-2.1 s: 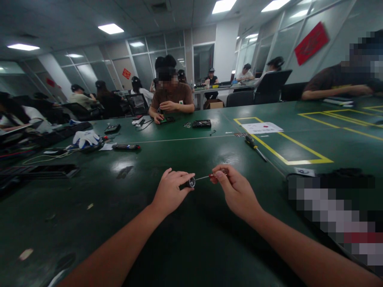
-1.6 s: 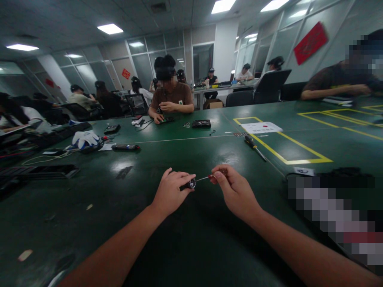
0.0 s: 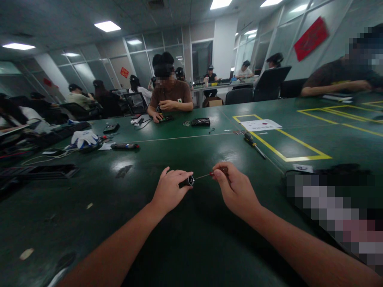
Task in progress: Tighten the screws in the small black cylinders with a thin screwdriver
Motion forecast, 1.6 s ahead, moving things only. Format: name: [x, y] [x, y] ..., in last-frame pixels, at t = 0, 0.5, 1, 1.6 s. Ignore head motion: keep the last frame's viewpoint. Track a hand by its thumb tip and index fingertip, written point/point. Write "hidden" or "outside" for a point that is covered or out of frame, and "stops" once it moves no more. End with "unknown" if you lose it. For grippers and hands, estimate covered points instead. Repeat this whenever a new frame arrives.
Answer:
left hand: [189, 185]/[193, 173] [188, 185]/[193, 174] [187, 180]/[189, 166] [191, 185]/[194, 181]

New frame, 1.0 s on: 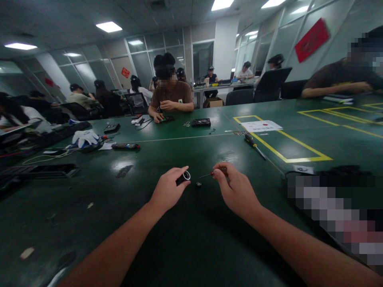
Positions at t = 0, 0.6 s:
left hand: [187, 180]/[189, 166] [192, 186]/[194, 181]

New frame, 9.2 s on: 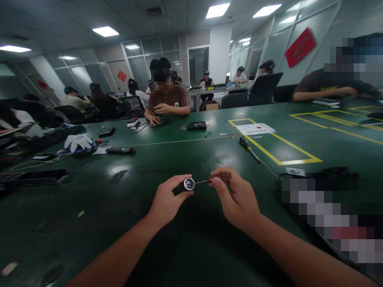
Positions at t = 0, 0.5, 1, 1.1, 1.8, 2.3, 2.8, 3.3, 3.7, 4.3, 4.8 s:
thin red-handled screwdriver: [209, 181] [207, 179] [206, 179] [205, 177] [209, 174] [206, 175] [206, 175] [204, 177] [205, 176] [209, 172] [206, 175]
right hand: [214, 178]/[211, 175] [210, 179]/[207, 175] [212, 174]/[208, 173] [212, 173]/[208, 173] [218, 164]/[212, 168] [213, 169]/[209, 170] [213, 169]/[209, 171] [210, 173]/[205, 174] [213, 168]/[208, 171] [217, 164]/[213, 168] [213, 168]/[208, 171]

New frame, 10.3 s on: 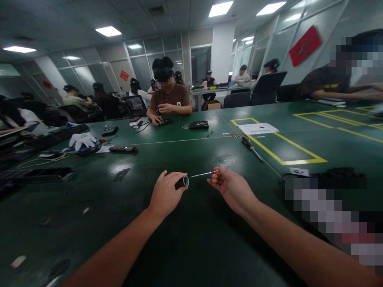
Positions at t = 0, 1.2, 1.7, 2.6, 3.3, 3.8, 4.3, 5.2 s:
right hand: [218, 165]/[215, 170] [214, 168]/[210, 171] [217, 164]/[214, 169] [212, 169]/[209, 171] [215, 167]/[210, 170] [214, 167]/[206, 172] [216, 166]/[214, 172] [211, 170]/[207, 171]

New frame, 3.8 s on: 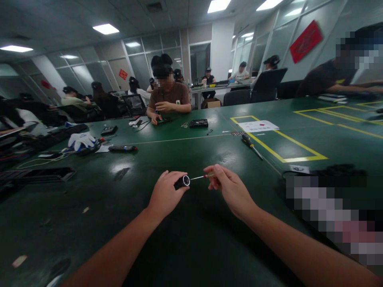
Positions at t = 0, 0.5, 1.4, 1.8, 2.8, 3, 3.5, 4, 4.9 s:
thin red-handled screwdriver: [206, 176] [210, 172] [204, 173] [206, 173] [207, 172] [206, 173] [207, 173] [212, 171] [215, 167]
right hand: [213, 165]/[205, 170] [216, 164]/[213, 171] [210, 168]/[206, 170] [213, 166]/[209, 170] [214, 166]/[210, 168] [213, 168]/[208, 170] [213, 166]/[209, 169] [219, 161]/[217, 167] [225, 158]/[221, 163]

